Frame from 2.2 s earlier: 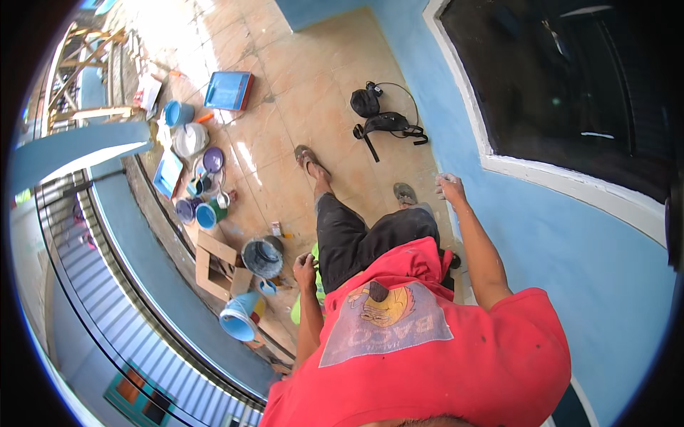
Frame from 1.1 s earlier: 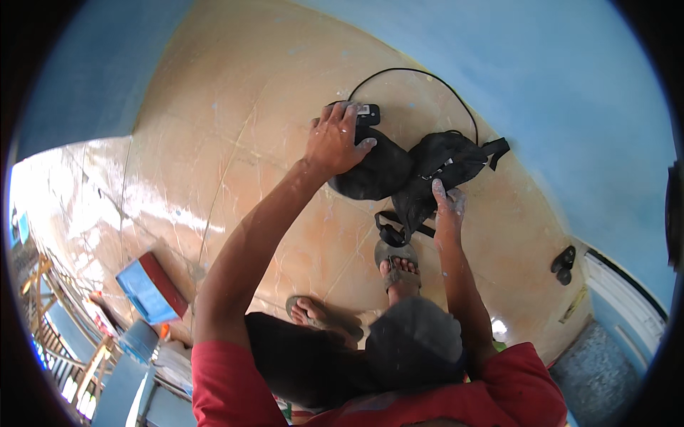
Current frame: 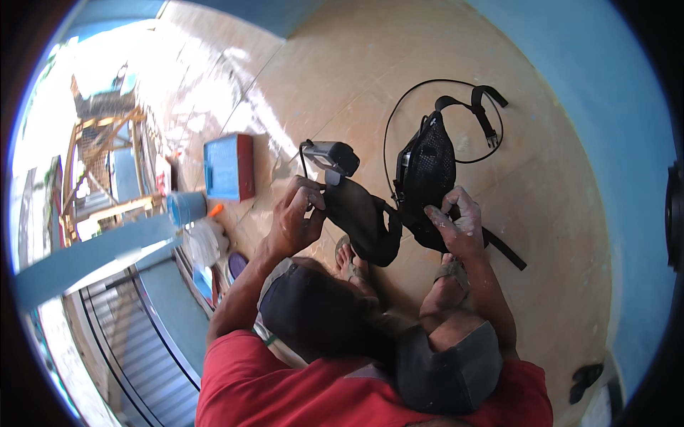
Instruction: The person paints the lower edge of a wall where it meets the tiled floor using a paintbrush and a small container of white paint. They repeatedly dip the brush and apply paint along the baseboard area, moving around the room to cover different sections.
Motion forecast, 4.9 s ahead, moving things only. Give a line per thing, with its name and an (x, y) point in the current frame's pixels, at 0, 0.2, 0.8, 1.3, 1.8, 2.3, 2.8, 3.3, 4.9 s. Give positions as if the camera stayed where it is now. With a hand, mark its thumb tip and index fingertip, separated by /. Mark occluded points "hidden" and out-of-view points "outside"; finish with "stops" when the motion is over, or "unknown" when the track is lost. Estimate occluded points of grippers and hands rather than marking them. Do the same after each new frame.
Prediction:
black cap with mounted camera: (358, 211) (224, 304) (251, 426) (281, 395) (308, 388) (302, 381) (306, 385) stops
black waist bag: (427, 179) (321, 219) (294, 352) (310, 348) (310, 341) (313, 342) (314, 343) (300, 344) (300, 344)
small red and white paint can: (298, 309) (298, 309) (298, 309) (298, 309) (298, 309) (298, 309) (298, 309) (298, 309) (309, 262)
paintbrush with red-tipped handle: hidden hidden (286, 307) (286, 307) (286, 307) (286, 307) (286, 307) (286, 307) (325, 210)
left hand: (319, 206)/(318, 204) (268, 273)/(262, 274) (317, 394)/(308, 399) (334, 380)/(325, 382) (389, 369)/(365, 366) (371, 358)/(354, 359) (382, 361)/(380, 361) (301, 334)/(296, 348) (277, 312)/(230, 316)
right hand: (429, 209)/(446, 211) (344, 231)/(359, 226) (317, 343)/(319, 329) (333, 347)/(336, 338) (330, 340)/(334, 330) (328, 340)/(333, 329) (330, 341)/(335, 329) (307, 322)/(310, 306) (205, 341)/(196, 323)

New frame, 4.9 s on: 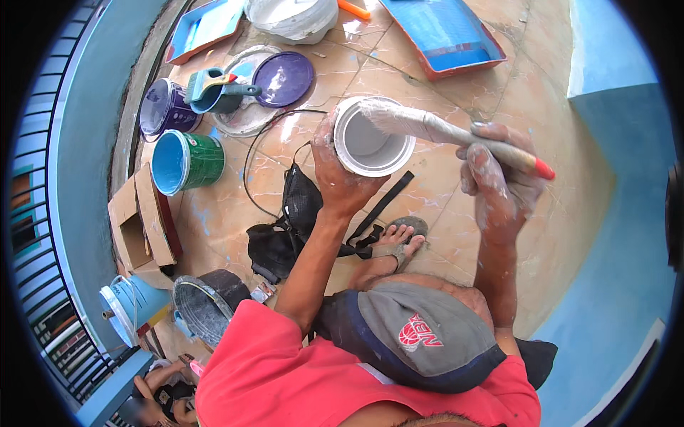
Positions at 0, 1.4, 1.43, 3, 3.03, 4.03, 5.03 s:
small red and white paint can: (373, 137) (436, 152) (440, 152) (521, 70) (514, 63) (454, 93) (461, 109)
paintbrush with red-tipped handle: (454, 136) (438, 166) (447, 164) (603, 176) (602, 175) (582, 138) (555, 104)
left hand: (390, 160)/(337, 113) (444, 183)/(431, 124) (447, 184)/(437, 125) (531, 104)/(525, 70) (526, 97)/(519, 65) (482, 125)/(459, 75) (491, 138)/(462, 86)
right hand: (471, 156)/(479, 131) (461, 179)/(463, 176) (472, 178)/(472, 174) (590, 178)/(589, 174) (590, 176)/(590, 173) (576, 137)/(576, 137) (558, 110)/(555, 110)

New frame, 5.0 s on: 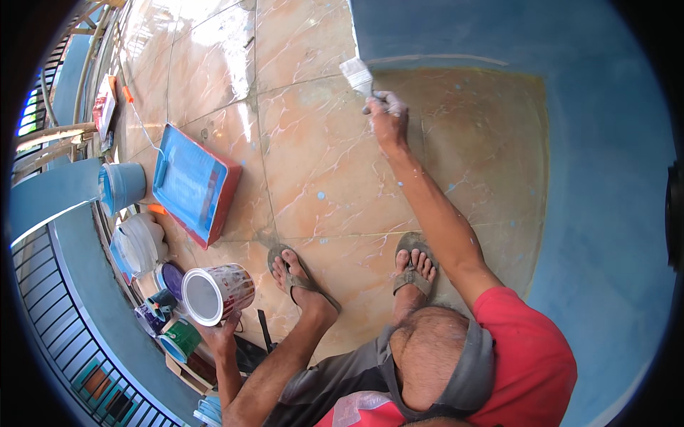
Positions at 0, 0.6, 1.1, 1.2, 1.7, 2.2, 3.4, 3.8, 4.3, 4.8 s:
small red and white paint can: (217, 294) (216, 292) (217, 290) (218, 290) (217, 285) (218, 286) (220, 286) (219, 283) (219, 286) (218, 279)
paintbrush with red-tipped handle: (364, 86) (391, 89) (408, 86) (444, 86) (375, 89) (408, 83) (432, 85) (463, 82) (521, 93) (425, 87)
left hand: (234, 314)/(198, 289) (233, 312)/(202, 287) (237, 311)/(206, 287) (237, 312)/(206, 288) (235, 307)/(204, 281) (238, 309)/(208, 283) (238, 310)/(205, 282) (237, 309)/(205, 278) (235, 308)/(205, 279) (236, 303)/(202, 272)
right hand: (368, 98)/(369, 96) (388, 97)/(390, 96) (408, 103)/(413, 97) (436, 100)/(442, 99) (376, 104)/(380, 101) (397, 91)/(403, 93) (428, 94)/(432, 91) (460, 88)/(463, 90) (518, 97)/(521, 96) (428, 98)/(431, 94)

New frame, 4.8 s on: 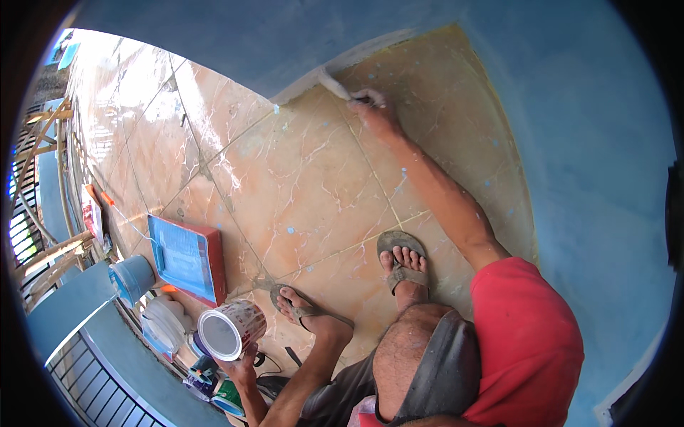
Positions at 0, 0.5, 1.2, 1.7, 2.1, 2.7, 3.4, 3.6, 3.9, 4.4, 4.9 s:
small red and white paint can: (231, 330) (233, 336) (233, 333) (231, 330) (232, 333) (235, 330) (246, 306) (252, 300) (261, 298) (265, 292) (256, 261)
paintbrush with red-tipped handle: (344, 93) (421, 54) (453, 41) (436, 41) (454, 39) (414, 60) (287, 261) (272, 306) (264, 298) (274, 290) (295, 240)
left hand: (252, 346)/(217, 328) (252, 351)/(220, 335) (254, 350)/(218, 332) (253, 348)/(218, 331) (251, 350)/(218, 334) (257, 347)/(222, 329) (268, 320)/(213, 303) (275, 317)/(217, 292) (280, 317)/(228, 288) (280, 312)/(232, 283) (278, 285)/(232, 247)
right hand: (351, 102)/(354, 96) (414, 59)/(417, 59) (447, 42)/(451, 42) (438, 45)/(436, 43) (459, 45)/(454, 44) (412, 69)/(414, 70) (331, 254)/(300, 255) (305, 303)/(284, 302) (290, 300)/(279, 297) (278, 291)/(270, 279) (322, 232)/(312, 228)

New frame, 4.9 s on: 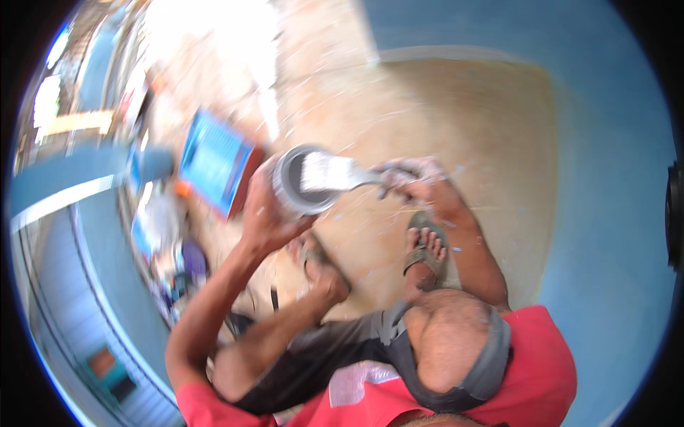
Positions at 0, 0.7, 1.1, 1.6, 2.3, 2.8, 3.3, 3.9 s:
small red and white paint can: (306, 180) (264, 168) (259, 185) (261, 186) (258, 191) stops
paintbrush with red-tipped handle: (355, 175) (529, 81) (527, 81) (529, 79) (534, 79) (526, 80) (537, 86) (531, 78)
left hand: (314, 213)/(289, 157) (277, 200)/(249, 158) (273, 218)/(244, 175) (274, 221)/(246, 176) (274, 225)/(244, 181) stops
right hand: (384, 178)/(373, 173) (523, 87)/(525, 87) (522, 85)/(525, 82) (525, 82)/(528, 78) (534, 83)/(532, 84) (529, 85)/(530, 85) (530, 86)/(532, 86) (527, 82)/(526, 80)

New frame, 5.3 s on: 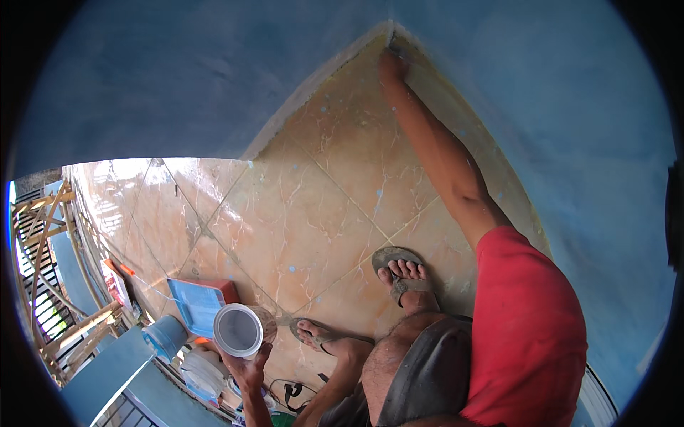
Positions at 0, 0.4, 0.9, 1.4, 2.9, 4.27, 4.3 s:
small red and white paint can: (243, 330) (245, 332) (241, 330) (243, 329) (247, 338) (248, 344) (247, 345)
paintbrush with red-tipped handle: (390, 41) (399, 47) (438, 79) (434, 99) (396, 43) (272, 175) (276, 169)
left hand: (267, 347)/(227, 327) (269, 349)/(231, 328) (266, 348)/(224, 328) (267, 347)/(229, 326) (273, 352)/(235, 334) (274, 358)/(233, 340) (273, 359)/(232, 341)
right hand: (385, 47)/(391, 40) (398, 53)/(401, 52) (433, 86)/(435, 82) (424, 111)/(432, 102) (396, 50)/(398, 47) (282, 173)/(280, 166) (284, 174)/(281, 168)

